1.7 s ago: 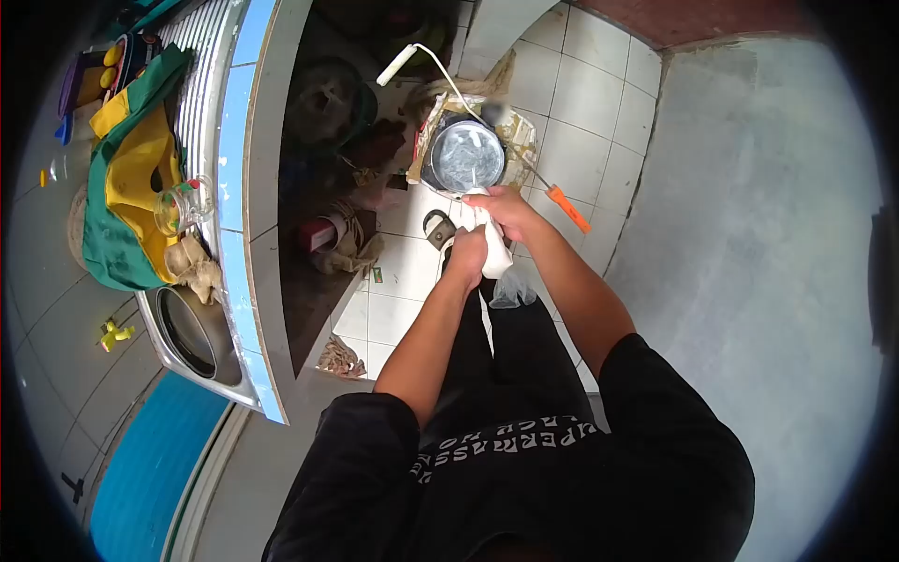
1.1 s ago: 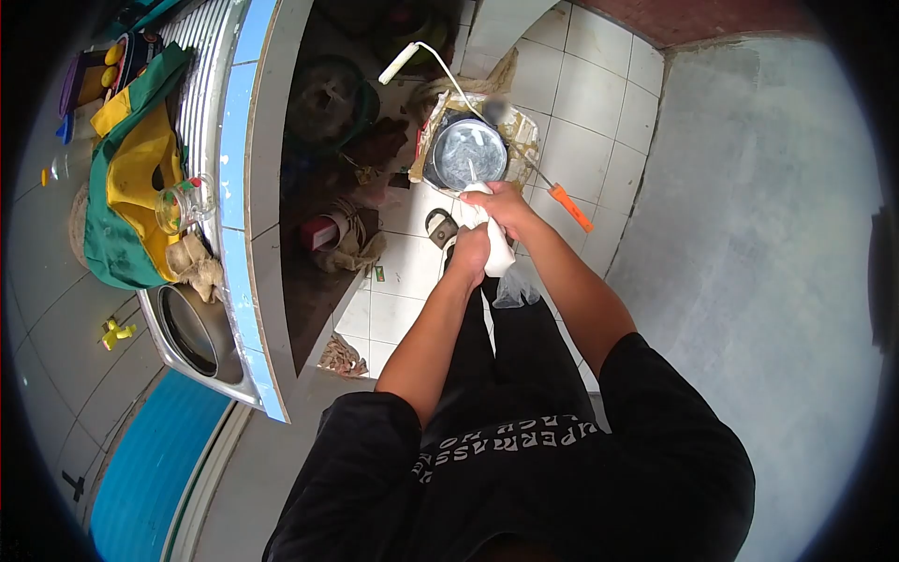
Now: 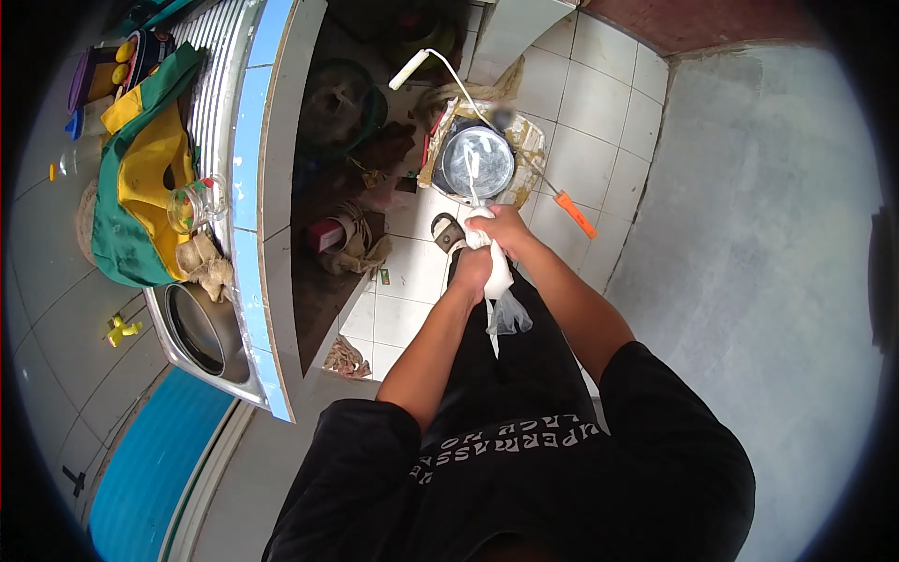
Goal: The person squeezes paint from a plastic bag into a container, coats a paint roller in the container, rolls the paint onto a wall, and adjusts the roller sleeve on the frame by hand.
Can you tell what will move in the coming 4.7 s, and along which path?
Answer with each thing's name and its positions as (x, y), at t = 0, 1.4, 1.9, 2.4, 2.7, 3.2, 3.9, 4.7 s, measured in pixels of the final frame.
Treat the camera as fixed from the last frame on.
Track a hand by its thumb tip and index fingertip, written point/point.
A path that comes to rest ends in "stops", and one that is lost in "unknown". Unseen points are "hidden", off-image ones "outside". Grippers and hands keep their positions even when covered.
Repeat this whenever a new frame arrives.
plastic bag of white paint: (497, 267) (508, 253) (512, 250) (516, 250) (519, 269) (516, 274) (506, 254) (491, 269)
left hand: (493, 244)/(501, 245) (503, 229)/(511, 232) (504, 226)/(509, 228) (510, 228)/(518, 230) (514, 246)/(521, 246) (509, 252)/(515, 251) (497, 225)/(505, 223) (486, 247)/(494, 246)
right hand: (469, 222)/(472, 218) (482, 201)/(485, 196) (486, 198)/(490, 194) (492, 199)/(496, 195) (496, 219)/(501, 213) (489, 226)/(494, 221) (476, 199)/(487, 193) (464, 219)/(476, 213)

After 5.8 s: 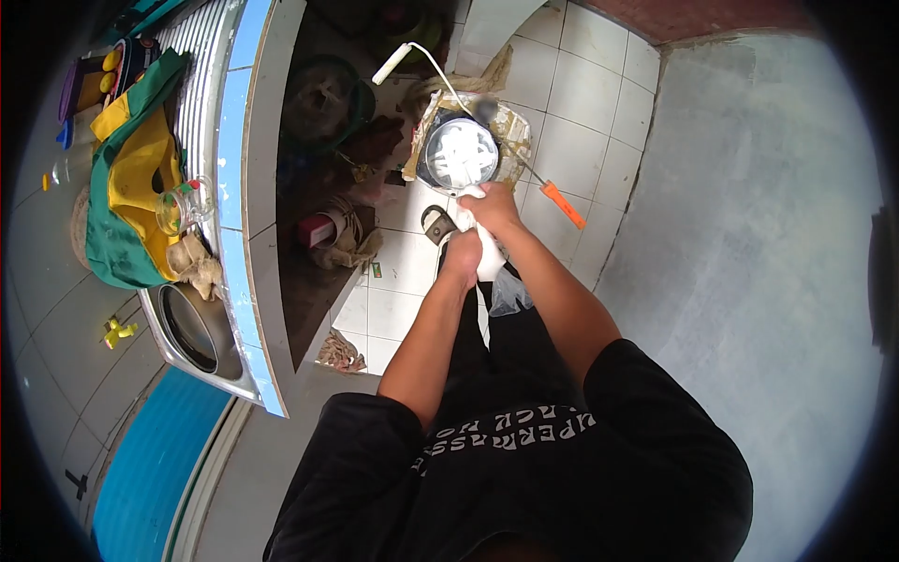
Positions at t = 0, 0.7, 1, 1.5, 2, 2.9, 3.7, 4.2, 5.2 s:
plastic bag of white paint: (490, 253) (497, 253) (492, 257) (497, 255) (503, 256) (500, 253) (495, 254) (497, 255) (471, 253)
left hand: (481, 228)/(490, 226) (489, 226)/(497, 225) (482, 229)/(492, 230) (489, 231)/(500, 233) (490, 232)/(497, 238) (485, 228)/(482, 238) (483, 235)/(487, 237) (482, 236)/(486, 238) (469, 270)/(448, 260)
right hand: (460, 201)/(476, 193) (471, 199)/(480, 195) (458, 192)/(467, 195) (471, 180)/(469, 190) (468, 172)/(464, 181) (464, 161)/(461, 169) (473, 165)/(468, 173) (470, 168)/(467, 175) (479, 224)/(469, 226)

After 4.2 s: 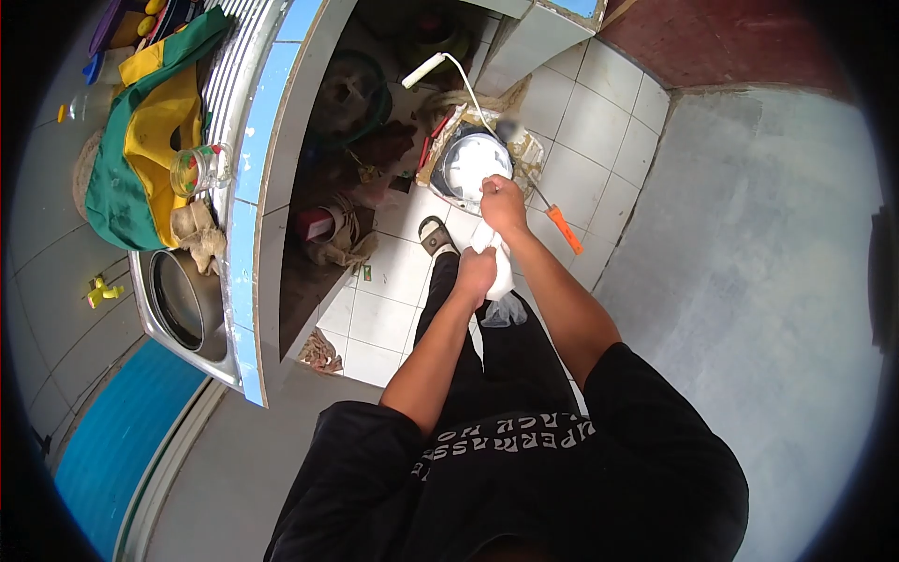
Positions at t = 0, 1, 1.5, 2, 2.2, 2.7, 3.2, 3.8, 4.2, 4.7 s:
plastic bag of white paint: (501, 268) (489, 254) (318, 103) (217, 23) (230, 32) (241, 45) (240, 50) (234, 49) (248, 50) (248, 50)
left hand: (492, 247)/(494, 250) (487, 274)/(468, 261) (277, 127)/(268, 130) (177, 46)/(176, 38) (194, 63)/(196, 57) (197, 82)/(197, 73) (174, 98)/(174, 90) (202, 115)/(204, 103) (253, 88)/(244, 89) (233, 85)/(235, 88)
right hand: (488, 181)/(484, 188) (520, 227)/(506, 228) (186, 21)/(210, 46) outside/(145, 4) (176, 26)/(187, 32) (204, 54)/(218, 54) (227, 72)/(241, 72) (255, 73)/(273, 73) (419, 163)/(431, 159) (321, 104)/(338, 101)

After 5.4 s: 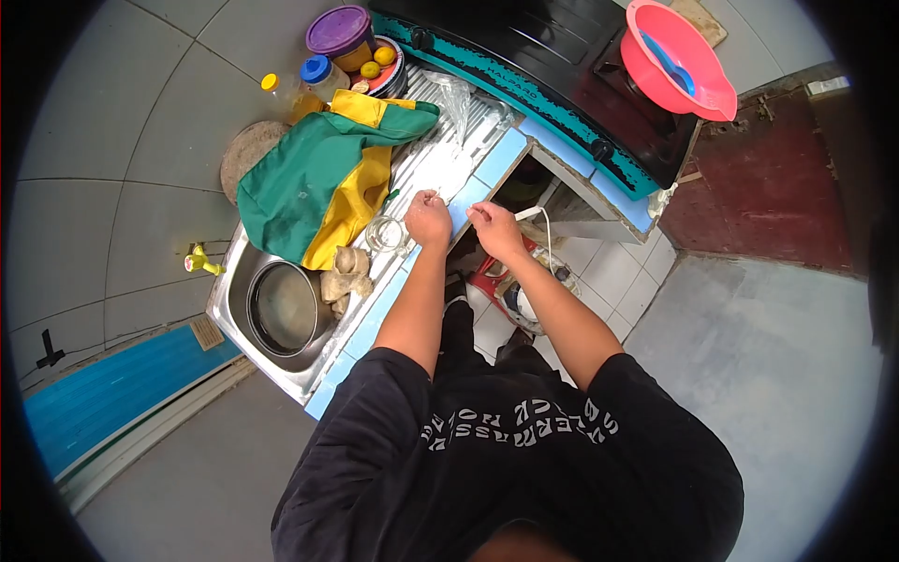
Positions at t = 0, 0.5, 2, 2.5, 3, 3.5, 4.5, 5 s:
round metal tin: (528, 302) (528, 302) (528, 302) (528, 302) (528, 302) (538, 296) (479, 393) (401, 421)
left hand: (436, 199)/(435, 195) (437, 195)/(430, 193) (452, 217)/(445, 214) (485, 297)/(480, 295) (508, 332)/(502, 331) (523, 311)/(514, 314) (460, 420)/(460, 416) (385, 449)/(394, 437)
right hand: (469, 211)/(474, 208) (465, 216)/(470, 214) (491, 234)/(493, 233) (535, 287)/(535, 284) (563, 312)/(563, 311) (555, 307)/(557, 311) (508, 399)/(507, 374) (430, 436)/(429, 409)

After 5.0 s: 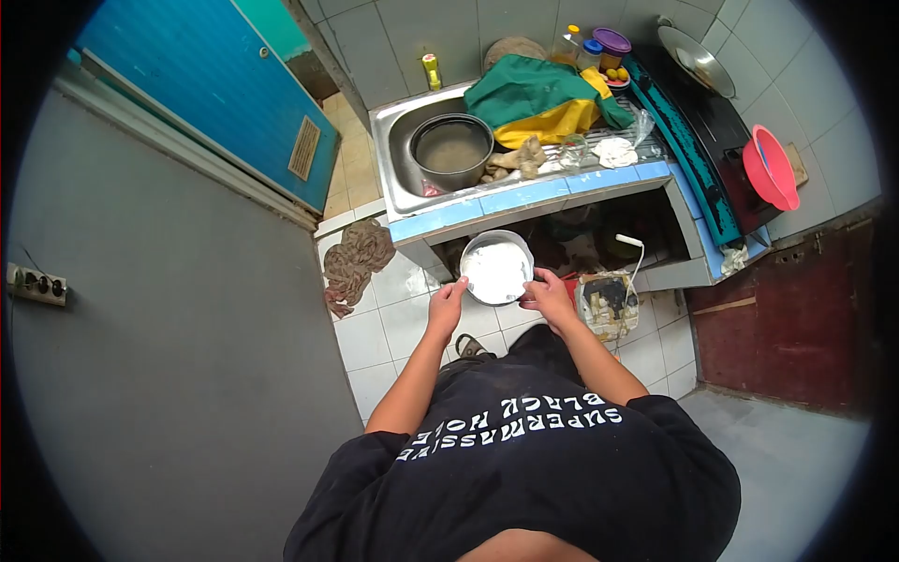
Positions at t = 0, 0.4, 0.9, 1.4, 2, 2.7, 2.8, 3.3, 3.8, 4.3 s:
round metal tin: (496, 267) (471, 232) (456, 165) (452, 145) stops
left hand: (464, 279)/(467, 287) (437, 241)/(445, 255) (431, 174)/(435, 189) (429, 143)/(432, 165) stops
right hand: (525, 284)/(530, 270) (497, 243)/(504, 234) (479, 171)/(487, 173) (473, 140)/(477, 150) stops

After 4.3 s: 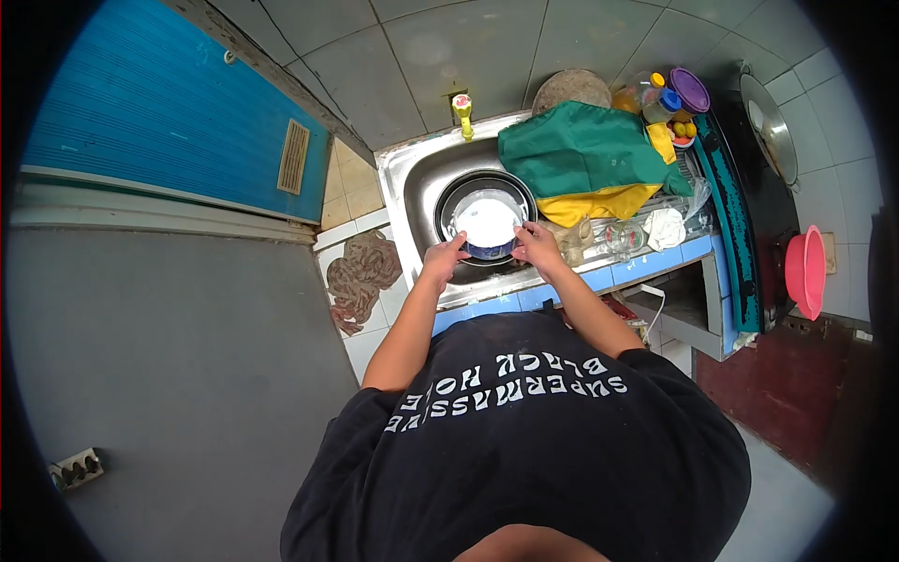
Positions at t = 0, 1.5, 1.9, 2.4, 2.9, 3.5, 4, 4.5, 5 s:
round metal tin: (489, 223) (489, 224) (498, 226) (523, 260) (530, 364) (599, 418) (617, 375) (619, 353) (621, 351)
paint roller with orange handle: (648, 336) (648, 336) (648, 336) (648, 336) (648, 336) (648, 336) (648, 336) (628, 358) (624, 400)
left hand: (463, 231)/(462, 245) (467, 236)/(466, 251) (474, 248)/(475, 250) (491, 282)/(491, 277) (499, 374)/(501, 371) (581, 417)/(576, 418) (604, 375)/(598, 379) (608, 354)/(603, 354) (609, 354)/(604, 347)
right hand: (515, 228)/(518, 228) (518, 230)/(522, 225) (529, 240)/(534, 227) (553, 283)/(559, 264) (549, 390)/(560, 372) (604, 442)/(608, 433) (619, 415)/(628, 414) (616, 407)/(621, 405) (592, 456)/(596, 459)

